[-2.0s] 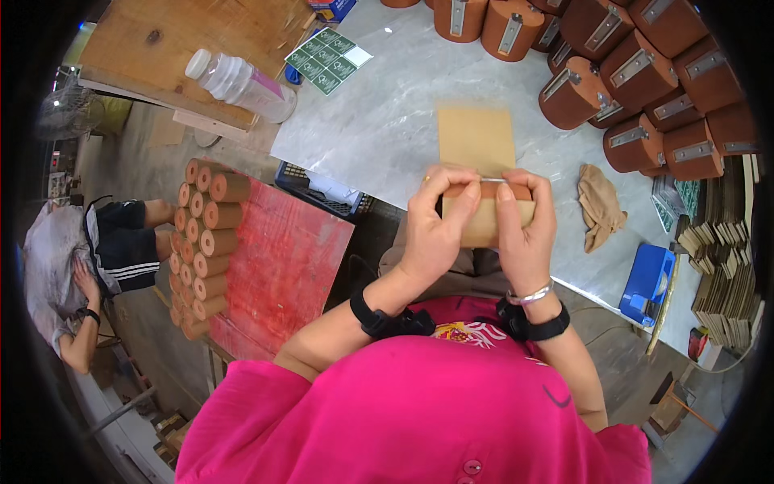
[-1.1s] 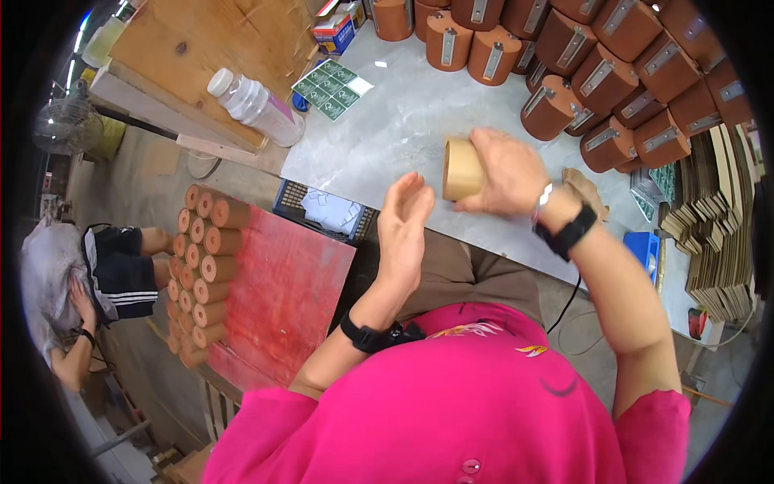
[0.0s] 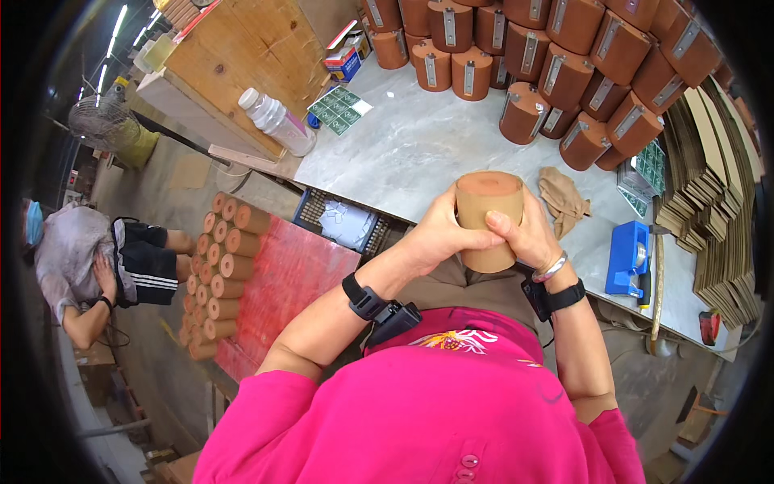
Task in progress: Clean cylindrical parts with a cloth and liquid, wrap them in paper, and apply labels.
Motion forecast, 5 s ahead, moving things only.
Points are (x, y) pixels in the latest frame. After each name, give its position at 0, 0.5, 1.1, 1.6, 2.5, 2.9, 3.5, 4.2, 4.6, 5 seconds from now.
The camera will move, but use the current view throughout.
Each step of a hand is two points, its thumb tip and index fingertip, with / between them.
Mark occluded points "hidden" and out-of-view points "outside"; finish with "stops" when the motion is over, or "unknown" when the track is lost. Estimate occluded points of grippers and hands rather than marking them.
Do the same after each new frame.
terracotta cylinder with metal strips: (489, 212) (495, 202) (498, 190) (499, 228) (576, 227) (632, 229) (632, 229) (620, 232) (577, 204) (546, 206)
brown cardboard wrapping strip: (489, 224) (494, 225) (497, 217) (496, 219) (573, 227) (630, 228) (630, 229) (619, 231) (576, 203) (547, 205)
left hand: (499, 236)/(496, 191) (505, 235)/(482, 170) (500, 229)/(482, 169) (482, 230)/(508, 196) (588, 246)/(582, 209) (644, 240)/(639, 225) (642, 244)/(638, 227) (625, 258)/(627, 218) (581, 249)/(582, 200) (538, 229)/(542, 194)
right hand: (486, 215)/(488, 185) (477, 226)/(502, 174) (477, 222)/(501, 171) (549, 211)/(520, 197) (607, 264)/(633, 245) (630, 271)/(619, 280) (631, 295)/(620, 307) (636, 277)/(632, 288) (587, 233)/(594, 244) (554, 213)/(570, 180)

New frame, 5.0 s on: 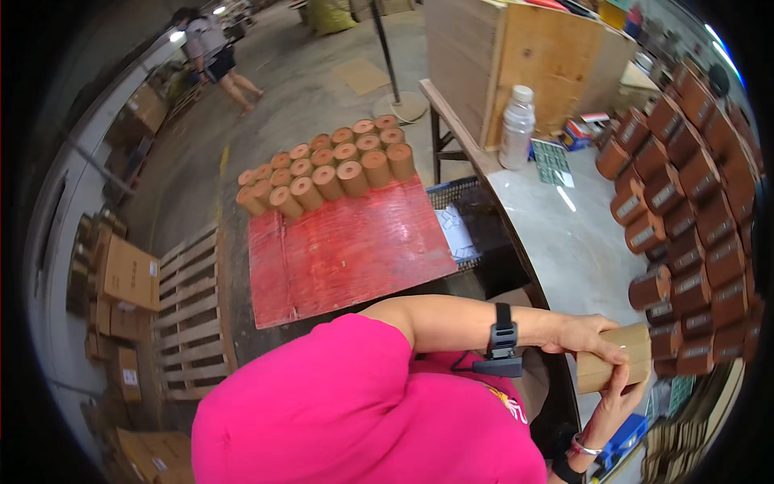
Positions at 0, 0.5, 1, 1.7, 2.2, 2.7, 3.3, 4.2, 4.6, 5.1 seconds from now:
terracotta cylinder with metal strips: (614, 357) (449, 242) (336, 247) (302, 237) (266, 219) (272, 214) stops
brown cardboard wrapping strip: (614, 357) (451, 240) (340, 256) (307, 245) (273, 223) stops
terracotta cylinder with metal strips: hidden hidden hidden hidden hidden hidden hidden hidden (656, 313) (572, 283)
left hand: (621, 363)/(628, 346) (436, 224)/(466, 238) (322, 239)/(338, 239) (325, 236)/(302, 256) (260, 229)/(269, 233) (270, 210)/(279, 209) (415, 231)/(423, 235) (481, 251)/(484, 249) (607, 300)/(615, 278) (574, 248)/(590, 268)
right hand: (623, 364)/(642, 353) (519, 293)/(539, 253) (547, 265)/(553, 252) (556, 268)/(560, 262) (554, 266)/(561, 263) (544, 276)/(557, 270) (641, 347)/(654, 344) unknown

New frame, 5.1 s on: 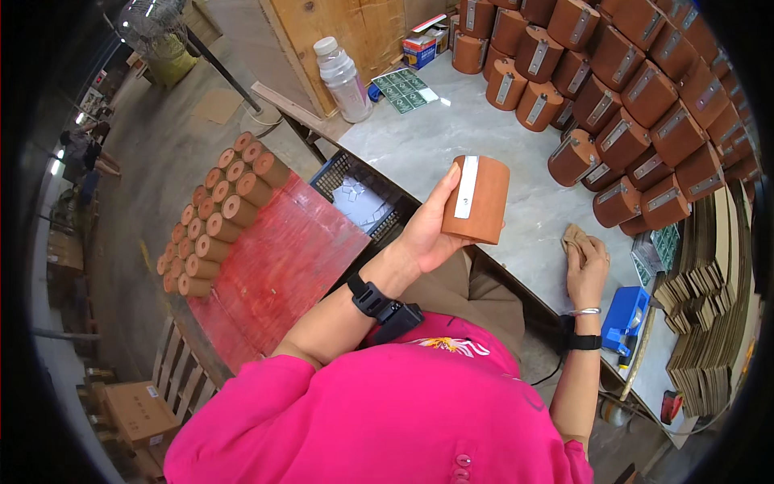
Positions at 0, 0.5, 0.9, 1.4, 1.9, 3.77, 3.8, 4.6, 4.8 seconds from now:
terracotta cylinder with metal strips: (475, 200) (497, 254) (488, 205) (483, 173) (496, 182) (499, 190) stops
tan cloth rag: (576, 243) (520, 203) (573, 202) (511, 244) (608, 222) (529, 167) (529, 166) (581, 155) (585, 153)
left hand: (452, 167)/(487, 175) (492, 218)/(515, 233) (478, 170)/(506, 188) (469, 143)/(498, 157) (499, 213)/(485, 160) (622, 302)/(629, 284) (621, 309)/(628, 291) (559, 311)/(574, 280) (560, 314)/(570, 287)
right hand: (571, 251)/(577, 238) (529, 203)/(535, 191) (579, 201)/(582, 184) (528, 254)/(526, 237) (625, 208)/(625, 201) (532, 186)/(532, 171) (534, 187)/(532, 173) (595, 138)/(595, 138) (605, 139)/(604, 140)

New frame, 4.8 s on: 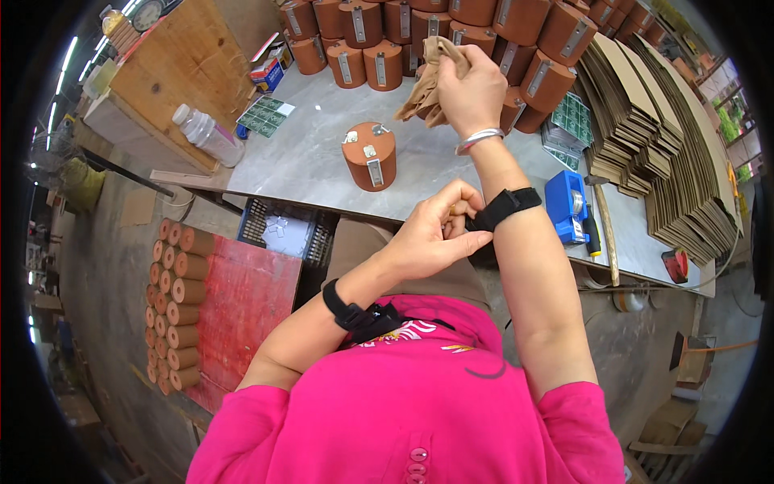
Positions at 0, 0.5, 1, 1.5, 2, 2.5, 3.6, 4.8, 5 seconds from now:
tan cloth rag: (429, 80) (385, 95) (352, 168) (311, 282) (330, 303) (318, 300) (315, 290) (332, 304) (331, 305)
left hand: (483, 238)/(479, 207) (501, 197)/(502, 175) (452, 103)/(440, 75) (300, 104)/(286, 96) (299, 100)/(289, 93) (350, 147)/(347, 139) (304, 125)/(300, 117) (263, 96)/(253, 94) (254, 107)/(252, 104)
right hand: (447, 58)/(449, 59) (401, 103)/(394, 96) (425, 101)/(422, 83) (285, 274)/(274, 238) (293, 300)/(294, 275) (282, 294)/(268, 236) (278, 283)/(287, 256) (290, 268)/(305, 253) (289, 264)/(306, 253)

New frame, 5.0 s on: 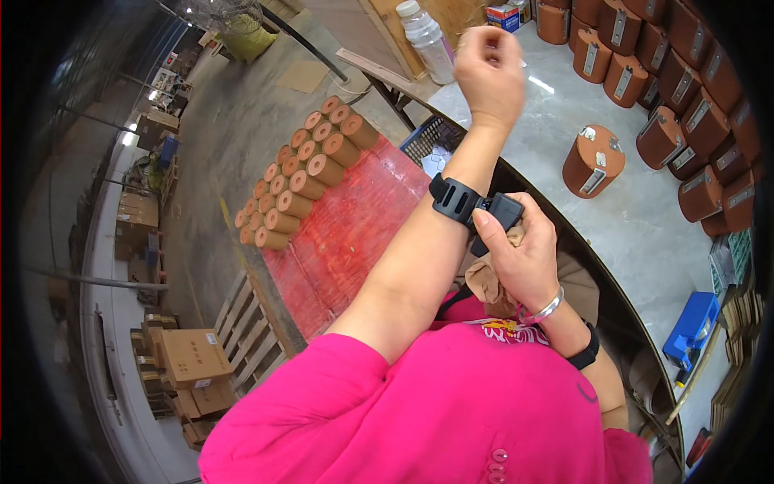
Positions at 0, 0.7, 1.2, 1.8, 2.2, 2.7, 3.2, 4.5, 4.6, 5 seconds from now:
tan cloth rag: (489, 276) (489, 280) (492, 283) (634, 261) (644, 259) (646, 261) (690, 172) (677, 160) (675, 162) (670, 151)
left hand: (506, 43)/(503, 39) (459, 57)/(483, 60) (469, 42)/(469, 45) (576, 138)/(561, 102) (595, 191)/(589, 134) (593, 186)/(582, 129) (636, 326)/(658, 296) (653, 307)/(667, 311) (650, 304)/(665, 310) (653, 300)/(667, 309)
right hand: (477, 213)/(494, 213) (477, 219)/(496, 227) (477, 220)/(495, 230) (658, 197)/(653, 219) (664, 248)/(661, 245) (666, 245)/(664, 248) (726, 165)/(718, 157) (693, 149)/(698, 146) (690, 150)/(695, 147) (683, 138)/(689, 135)

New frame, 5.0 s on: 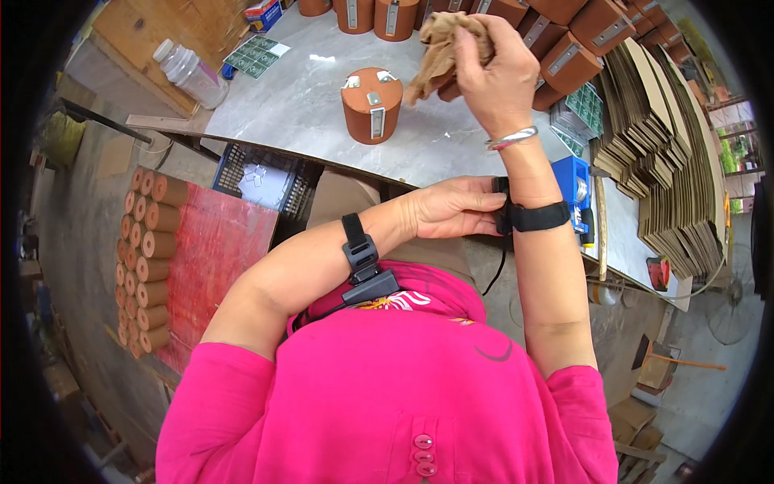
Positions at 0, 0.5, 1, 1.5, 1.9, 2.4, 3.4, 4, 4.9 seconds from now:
terracotta cylinder with metal strips: (371, 105) (371, 105) (371, 105) (377, 103) (398, 128) (400, 127) (406, 125) (408, 130) (409, 131)
tan cloth rag: (445, 51) (483, 45) (474, 152) (449, 180) (396, 125) (482, 157) (494, 162) stops
black and yellow screwdriver: (586, 228) (586, 228) (586, 228) (586, 228) (586, 228) (586, 228) (603, 230) (496, 103) (472, 96)
left hand: (502, 195)/(525, 194) (507, 222)/(527, 199) (311, 95)/(339, 84) (405, 143)/(373, 74) (415, 168)/(403, 102) (412, 162)/(395, 88) (410, 164)/(422, 108) (422, 170)/(396, 102) (424, 171)/(399, 101)
right hand: (461, 32)/(468, 27) (513, 26)/(518, 18) (481, 136)/(485, 123) (449, 184)/(450, 171) (405, 145)/(398, 136) (505, 159)/(516, 137) (602, 234)/(608, 232) (504, 103)/(510, 75) (473, 98)/(470, 66)

